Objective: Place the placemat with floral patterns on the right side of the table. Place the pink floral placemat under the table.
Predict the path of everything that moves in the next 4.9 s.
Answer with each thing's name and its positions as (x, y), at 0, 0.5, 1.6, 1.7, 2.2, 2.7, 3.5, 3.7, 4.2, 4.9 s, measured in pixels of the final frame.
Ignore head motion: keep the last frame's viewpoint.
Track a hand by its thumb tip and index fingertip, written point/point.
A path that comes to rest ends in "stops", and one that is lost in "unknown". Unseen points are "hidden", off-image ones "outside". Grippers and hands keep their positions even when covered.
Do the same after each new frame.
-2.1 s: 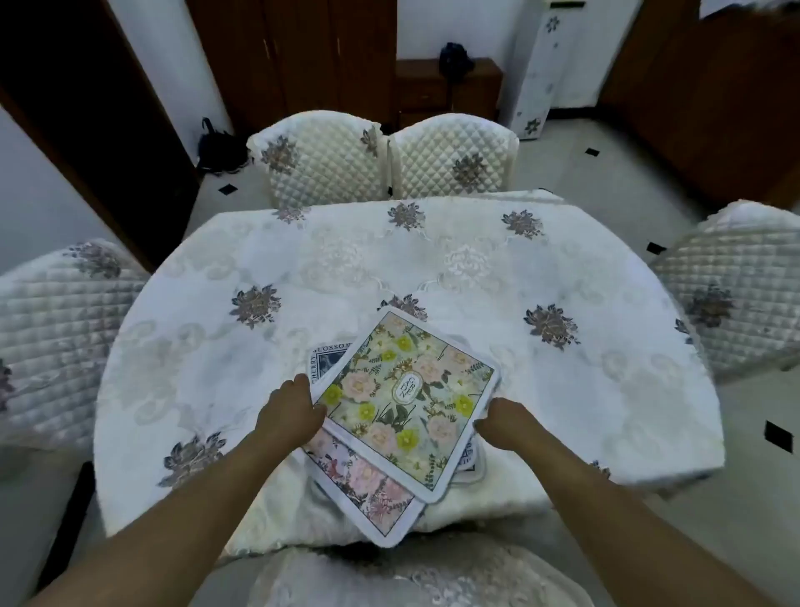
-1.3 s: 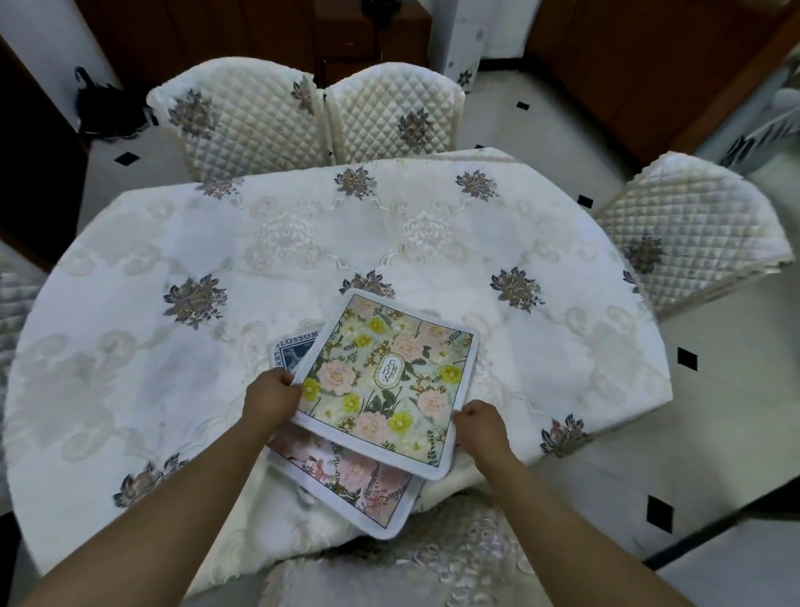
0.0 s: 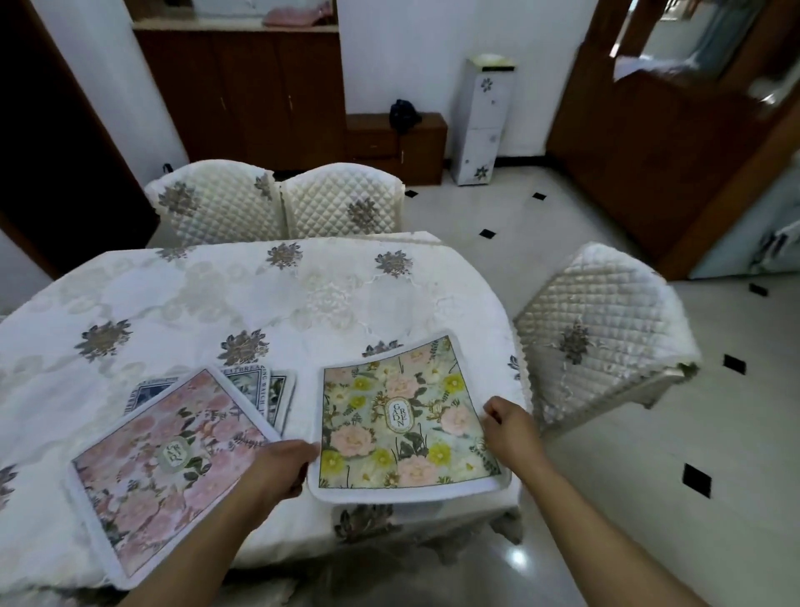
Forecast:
green and yellow floral placemat: (399, 414) (488, 364) (446, 319) (447, 317) (445, 323) stops
left hand: (317, 450)/(305, 460) (457, 421)/(454, 438) (500, 350)/(506, 351) (494, 349)/(499, 354) (492, 360)/(499, 364) (489, 363)/(500, 366) (433, 386)/(419, 394) (378, 441)/(357, 451) (224, 596)/(205, 605) (101, 544)/(79, 551)
right hand: (490, 418)/(495, 427) (555, 350)/(562, 356) (455, 271)/(453, 275) (457, 273)/(456, 276) (457, 278)/(456, 282) (454, 281)/(457, 282) (443, 302)/(435, 298) (418, 313)/(411, 308) (363, 393)/(368, 381) (240, 430)/(250, 419)

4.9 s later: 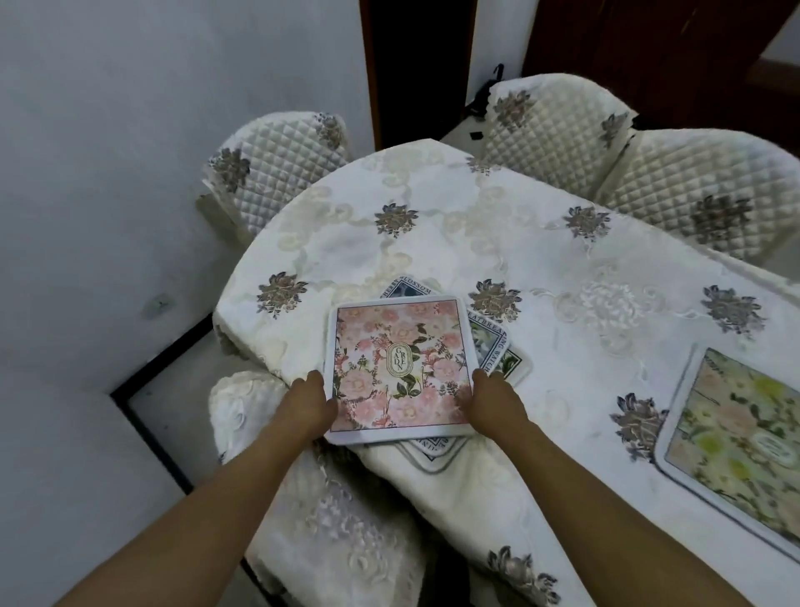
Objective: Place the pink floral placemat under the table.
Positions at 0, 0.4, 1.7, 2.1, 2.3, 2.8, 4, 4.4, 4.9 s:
pink floral placemat: (400, 362) (402, 365) outside outside outside outside outside outside outside
left hand: (332, 402)/(318, 393) (321, 383)/(317, 393) outside outside outside outside outside outside outside
right hand: (464, 391)/(476, 386) (467, 389)/(473, 391) outside unknown

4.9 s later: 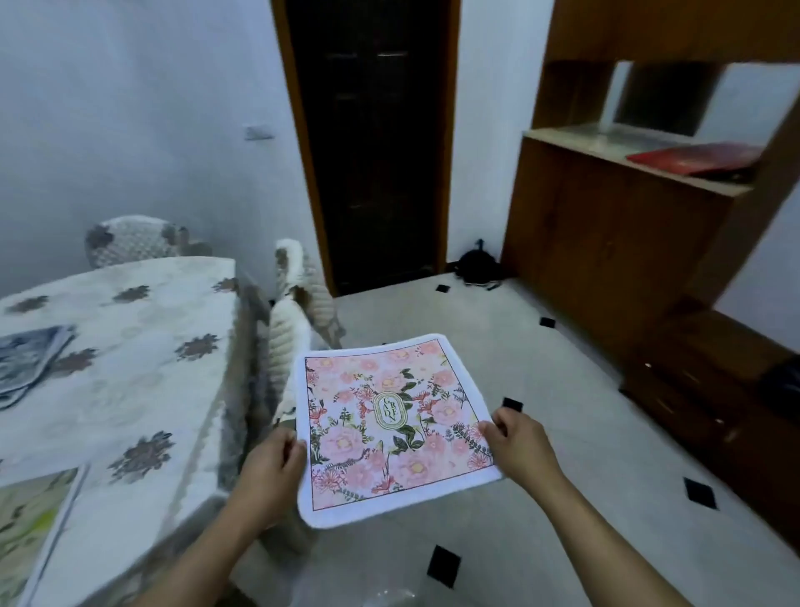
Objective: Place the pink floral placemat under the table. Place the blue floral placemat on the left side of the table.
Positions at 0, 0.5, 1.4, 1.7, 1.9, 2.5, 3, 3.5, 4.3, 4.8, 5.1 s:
pink floral placemat: (390, 411) (274, 328) (176, 364) (180, 377) (170, 377) (164, 382) (162, 387) (163, 389) (166, 376) stops
left hand: (303, 441)/(297, 459) (214, 370)/(217, 380) (177, 402)/(189, 406) (174, 412)/(185, 415) (163, 407)/(170, 411) (159, 416)/(156, 418) (163, 424)/(158, 431) (173, 425)/(151, 443) (179, 297)/(169, 308) (250, 226)/(241, 232) (239, 223)/(230, 227)
right hand: (486, 425)/(504, 442) (338, 304)/(351, 305) (203, 319)/(214, 309) (206, 334)/(215, 323) (199, 334)/(208, 332) (197, 342)/(199, 344) (199, 349)/(207, 341) (197, 345)/(197, 346) (229, 250)/(234, 248) (284, 195)/(287, 195) (282, 191)/(283, 192)

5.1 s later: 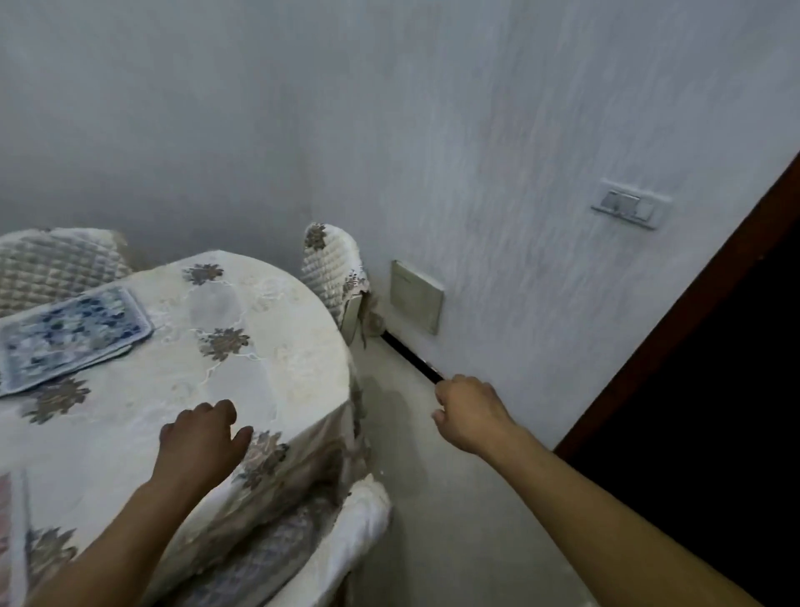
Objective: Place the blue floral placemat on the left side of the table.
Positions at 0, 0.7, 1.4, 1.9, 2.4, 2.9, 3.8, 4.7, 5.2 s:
left hand: (250, 426)/(232, 419) (366, 328)/(351, 329) (312, 246)/(301, 248) (272, 237)/(258, 243) (243, 249)/(233, 259) (232, 224)/(228, 232) (123, 246)/(123, 253) (108, 271)/(112, 263) (105, 281)/(96, 274)
right hand: (434, 405)/(444, 402) (469, 297)/(468, 297) (380, 217)/(379, 218) (280, 190)/(276, 191) (237, 208)/(235, 209) (201, 192)/(199, 195) (73, 201)/(68, 204) outside (11, 350)/(7, 370)

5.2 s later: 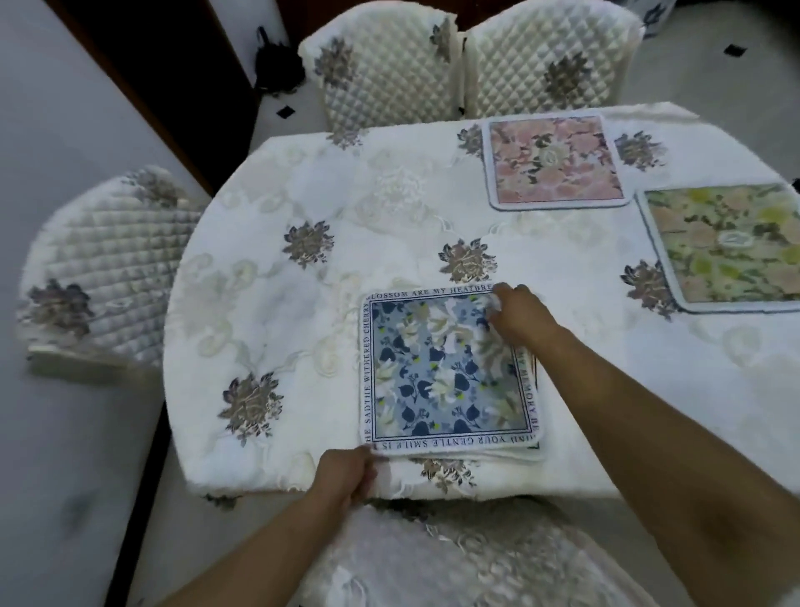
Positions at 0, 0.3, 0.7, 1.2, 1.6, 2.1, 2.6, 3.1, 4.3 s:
blue floral placemat: (448, 365) (448, 367) (439, 369) (424, 409) (336, 391) (181, 352) (156, 301) (124, 242) (182, 105)
left hand: (371, 451)/(375, 464) (374, 451)/(375, 457) (346, 408)/(346, 416) (361, 452)/(360, 461) (250, 391)/(238, 404) (71, 339)/(71, 333) (65, 255)/(61, 256) (72, 171)/(64, 173) (164, 42)/(156, 42)
right hand: (493, 313)/(498, 292) (493, 291)/(498, 278) (499, 300)/(500, 299) (520, 400)/(524, 400) (423, 412)/(439, 419) (242, 400)/(241, 417) (190, 353)/(191, 363) (102, 319)/(76, 334) (147, 151)/(127, 154)

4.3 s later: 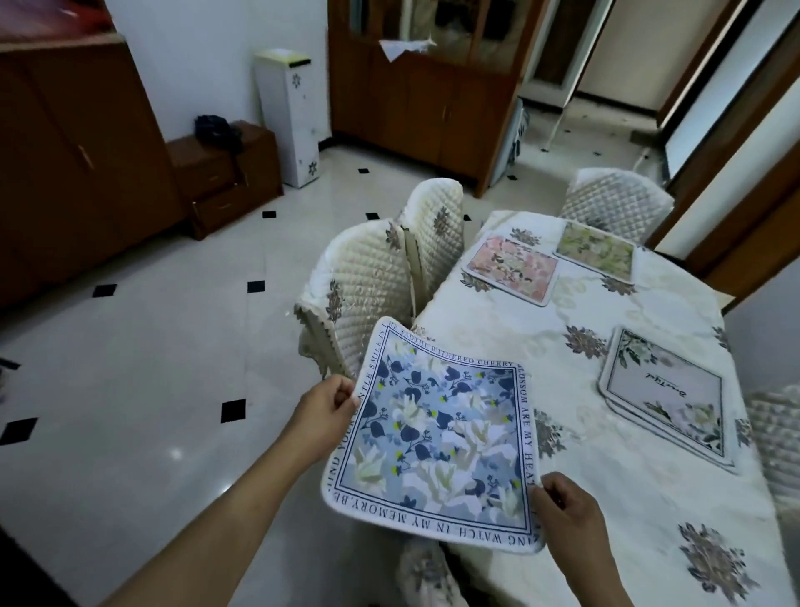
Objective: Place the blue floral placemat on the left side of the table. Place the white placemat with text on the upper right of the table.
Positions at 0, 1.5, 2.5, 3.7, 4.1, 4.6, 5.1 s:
blue floral placemat: (438, 432) (458, 290) (473, 328) stops
left hand: (358, 396)/(358, 403) (473, 255)/(473, 256) (488, 302)/(491, 302) (472, 301)/(482, 301) (462, 263)/(472, 263) (418, 245)/(442, 247) (359, 323)/(387, 321)
right hand: (531, 489)/(550, 510) (421, 339)/(414, 349) (434, 360)/(423, 359) (423, 354)/(422, 357) (415, 312)/(419, 322) (364, 267)/(373, 277) (240, 376)/(259, 396)

